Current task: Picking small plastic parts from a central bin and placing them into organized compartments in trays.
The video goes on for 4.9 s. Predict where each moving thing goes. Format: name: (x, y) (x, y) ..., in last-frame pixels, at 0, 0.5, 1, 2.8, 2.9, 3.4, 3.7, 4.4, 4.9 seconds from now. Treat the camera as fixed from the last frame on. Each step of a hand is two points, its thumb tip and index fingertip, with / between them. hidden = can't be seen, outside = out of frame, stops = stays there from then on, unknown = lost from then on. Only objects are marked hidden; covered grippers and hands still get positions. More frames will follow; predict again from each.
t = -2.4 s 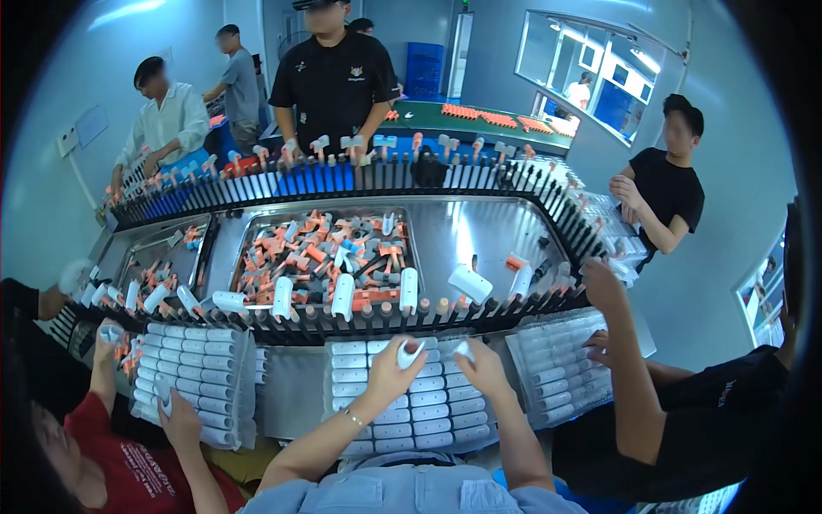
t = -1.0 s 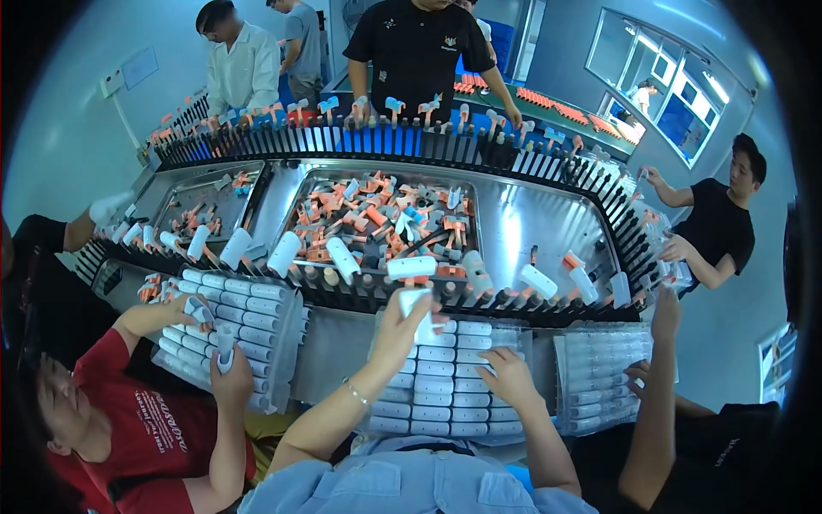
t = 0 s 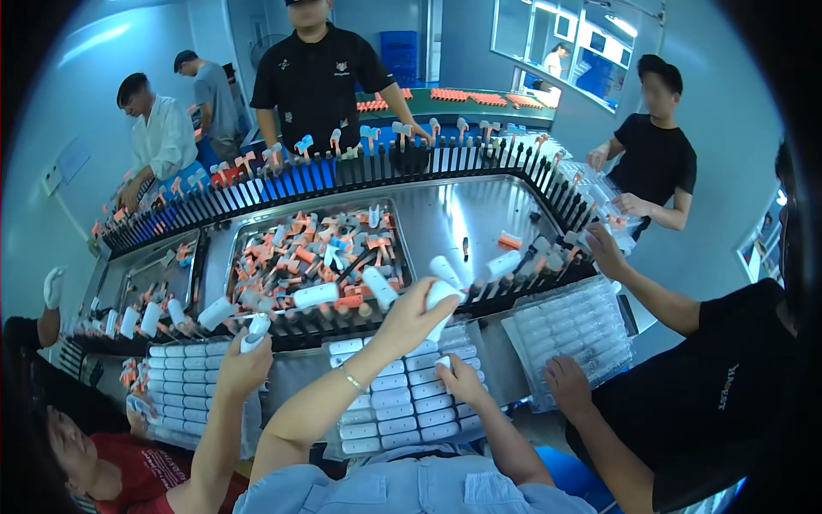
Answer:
white plastic shell: (441, 303) (490, 260) (449, 267) (246, 305) (246, 305) (246, 305) (246, 305) (246, 305) hidden
white plastic shell: (444, 364) (440, 364) (440, 368) (380, 374) stops
white plastic shell: hidden hidden hidden (489, 324) (488, 323) (479, 322) (454, 252) (390, 301) (481, 298)
left hand: (455, 303)/(447, 289) (502, 257)/(480, 258) (452, 280)/(444, 278) (390, 373)/(384, 364) stops
right hand: (438, 365)/(441, 365) (433, 368)/(439, 363) (434, 371)/(439, 363) (492, 320)/(489, 315) (494, 317)/(491, 310) (486, 324)/(485, 315) (470, 241)/(482, 224) (391, 303)/(399, 278) (499, 283)/(504, 273)

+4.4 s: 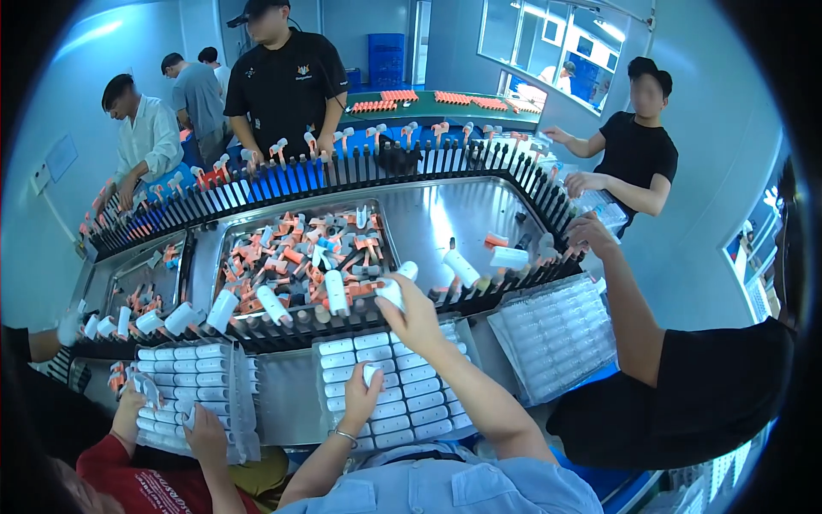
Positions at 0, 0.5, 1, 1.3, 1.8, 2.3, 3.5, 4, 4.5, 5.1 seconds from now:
white plastic shell: (371, 375) (372, 372) (370, 375) (368, 375) (371, 375) (372, 372) (371, 370) (371, 369) (376, 362) (397, 363)
white plastic shell: (390, 294) (483, 288) (439, 268) (388, 265) (203, 304) (203, 304) (203, 304) (203, 304) (203, 304) hidden
white plastic shell: hidden hidden hidden hidden hidden (464, 314) (199, 311) stops
white plastic shell: hidden hidden hidden hidden hidden hidden hidden (445, 362) (465, 341) (462, 354)
left hand: (381, 373)/(374, 365) (381, 372)/(374, 363) (381, 373)/(374, 364) (378, 373)/(371, 364) (381, 373)/(374, 364) (382, 369)/(376, 362) (381, 368)/(374, 360) (382, 367)/(376, 360) (386, 361)/(379, 355) (407, 363)/(403, 357)
right hand: (382, 301)/(389, 276) (488, 280)/(493, 270) (448, 265)/(461, 262) (395, 274)/(408, 266) (443, 358)/(439, 348) (465, 324)/(468, 308) (417, 353)/(418, 348) (446, 367)/(448, 358) (469, 332)/(470, 334) (465, 340)/(456, 347)

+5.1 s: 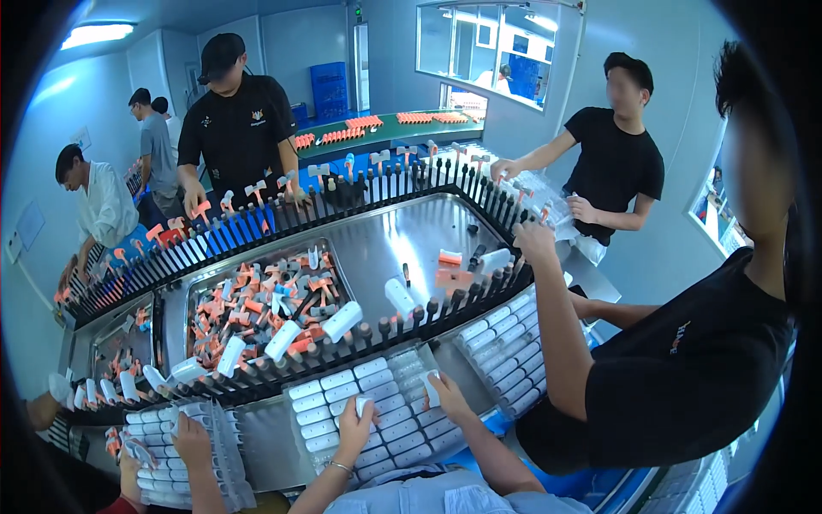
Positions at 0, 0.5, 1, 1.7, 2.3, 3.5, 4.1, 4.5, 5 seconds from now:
white plastic shell: (432, 387) (426, 387) (462, 332) (410, 279) (347, 315) (211, 364) (211, 364) (211, 364) hidden
white plastic shell: hidden hidden hidden hidden hidden (412, 375) (463, 328) (453, 337) (491, 285)
right hand: (430, 374)/(423, 381) (424, 377)/(419, 380) (455, 328)/(458, 323) (400, 282)/(414, 276) (337, 324)/(349, 304) (413, 375)/(413, 369) (469, 316)/(456, 321) (453, 328)/(446, 334) (484, 282)/(486, 276)

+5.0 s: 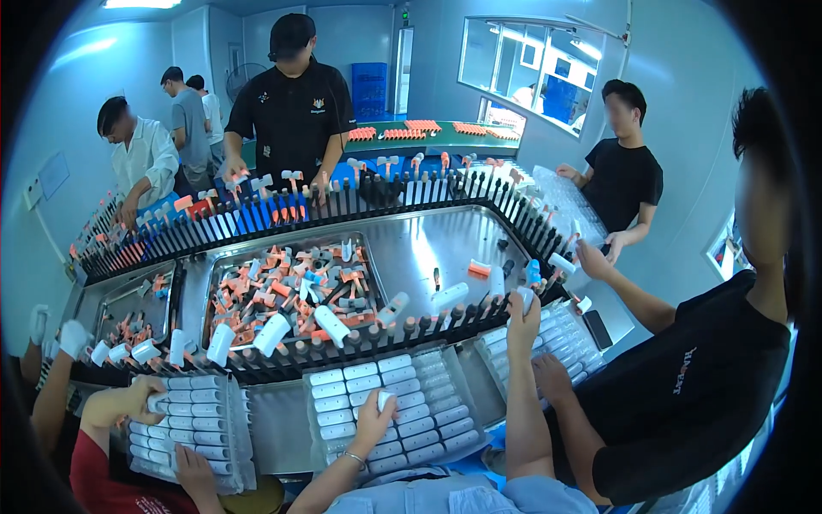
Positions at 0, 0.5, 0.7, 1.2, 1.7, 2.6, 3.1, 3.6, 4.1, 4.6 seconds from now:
white plastic shell: (524, 299) (505, 285) (483, 291) (372, 275) (184, 327) stops
white plastic shell: hidden hidden hidden hidden hidden (445, 414) (486, 347) (505, 279) (435, 283) (400, 306)
right hand: (517, 295)/(519, 291) (511, 280)/(515, 281) (494, 292)/(498, 289) (396, 291)/(409, 293) (365, 345)/(373, 320) (444, 421)/(444, 407) (491, 331)/(482, 338) (504, 265)/(507, 267) (433, 283)/(436, 294) (388, 306)/(402, 282)

